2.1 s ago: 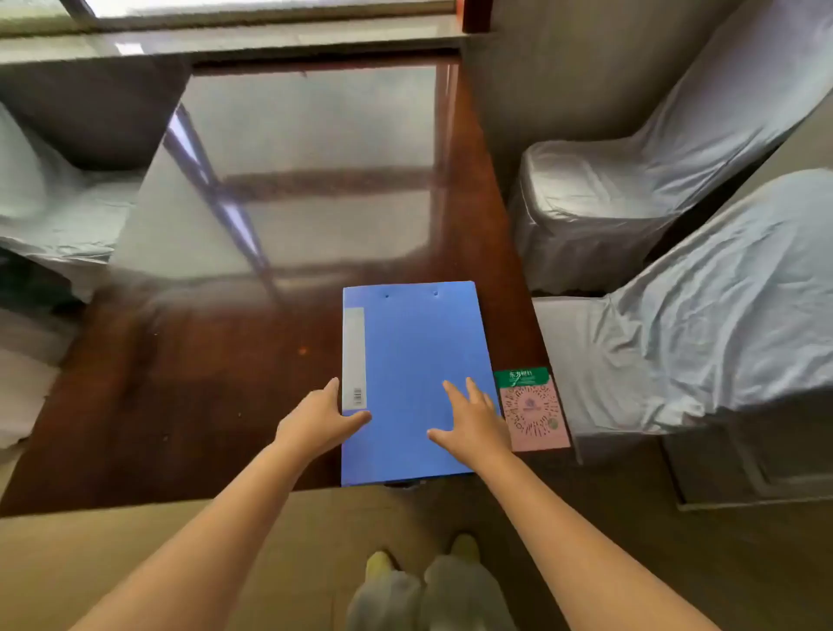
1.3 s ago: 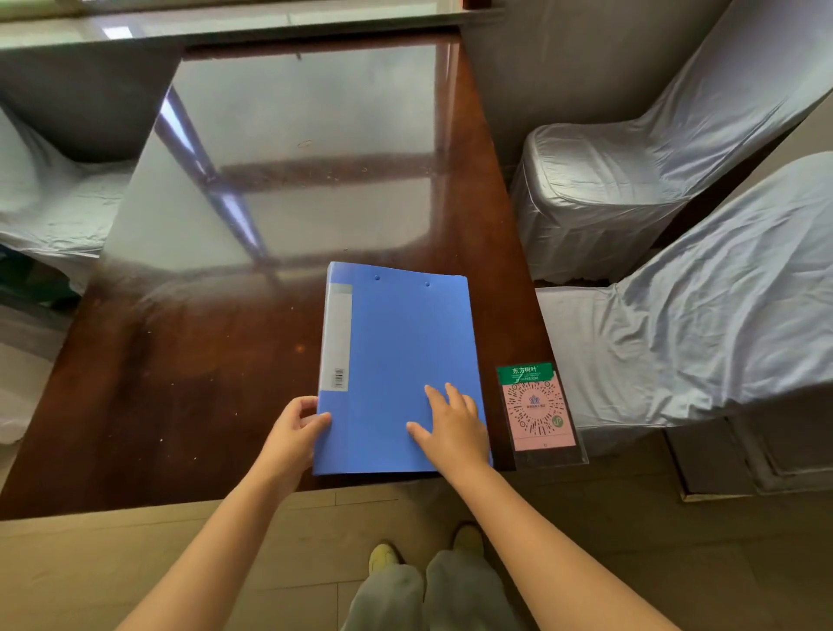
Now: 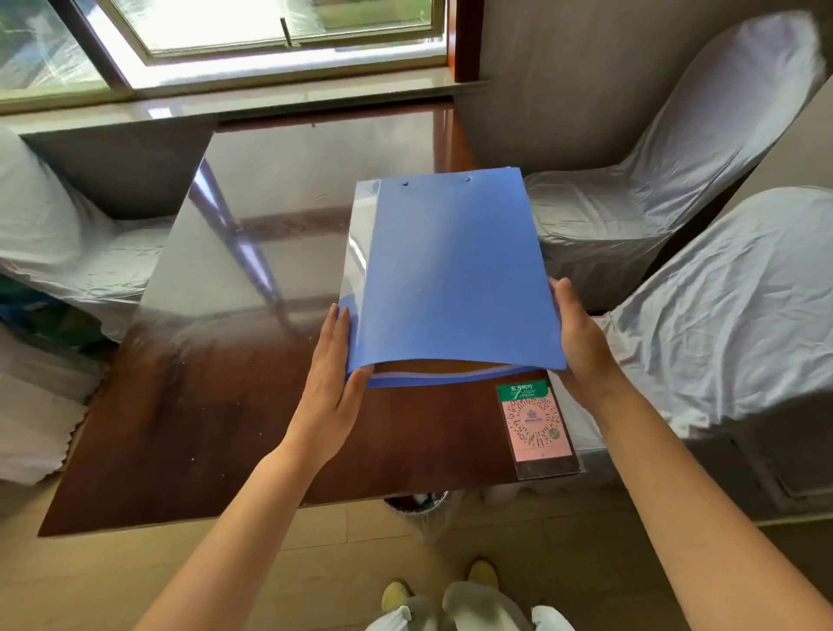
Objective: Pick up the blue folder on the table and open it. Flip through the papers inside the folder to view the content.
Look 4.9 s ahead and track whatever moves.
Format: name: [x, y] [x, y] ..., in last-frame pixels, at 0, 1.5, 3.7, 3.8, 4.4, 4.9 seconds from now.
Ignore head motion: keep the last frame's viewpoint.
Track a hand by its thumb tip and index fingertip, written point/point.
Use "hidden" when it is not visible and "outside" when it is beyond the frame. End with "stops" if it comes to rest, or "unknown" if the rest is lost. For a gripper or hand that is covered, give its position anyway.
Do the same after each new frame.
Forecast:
blue folder: [450, 276] [274, 251] [266, 267] [267, 266] [251, 278] [248, 274]
clipped paper menu sheets: hidden [449, 236] [330, 233] [323, 230] [310, 260] [297, 256]
left hand: [369, 357]/[341, 306] [323, 372]/[327, 350] [300, 399]/[293, 357] [304, 399]/[300, 354] [287, 408]/[277, 360] [275, 402]/[264, 355]
right hand: [548, 284]/[511, 276] [485, 273]/[512, 221] [411, 329]/[421, 318] [314, 326]/[335, 259] [452, 289]/[464, 205] [499, 307]/[495, 305]

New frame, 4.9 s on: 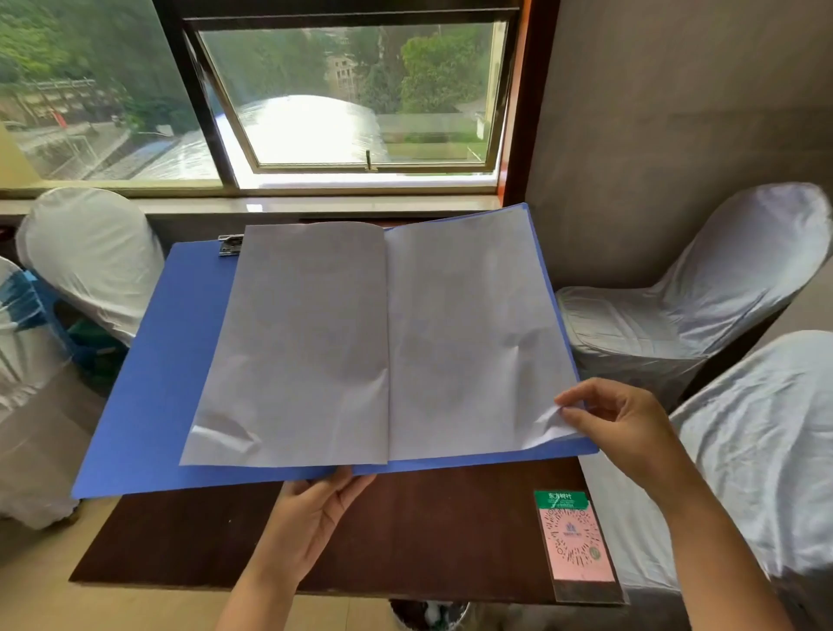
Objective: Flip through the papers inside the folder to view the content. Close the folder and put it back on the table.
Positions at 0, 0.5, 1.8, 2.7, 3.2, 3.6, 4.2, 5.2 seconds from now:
blue folder: [345, 354] [335, 365] [328, 376] [417, 362] [436, 378] [447, 421] [451, 471] [459, 479]
clipped paper menu sheets: [388, 345] [383, 351] [375, 360] [436, 350] hidden hidden hidden hidden
left hand: [347, 470]/[345, 425] [345, 477]/[341, 434] [328, 495]/[321, 444] [304, 461]/[310, 412] [332, 456]/[350, 442] [355, 481]/[373, 474] [379, 524]/[384, 514] [406, 609]/[410, 542]
right hand: [554, 410]/[553, 408] [583, 357]/[563, 325] [537, 395]/[550, 348] [523, 413]/[529, 365] [548, 393]/[520, 366] [529, 464]/[517, 434] [524, 507]/[516, 495] [532, 606]/[519, 551]

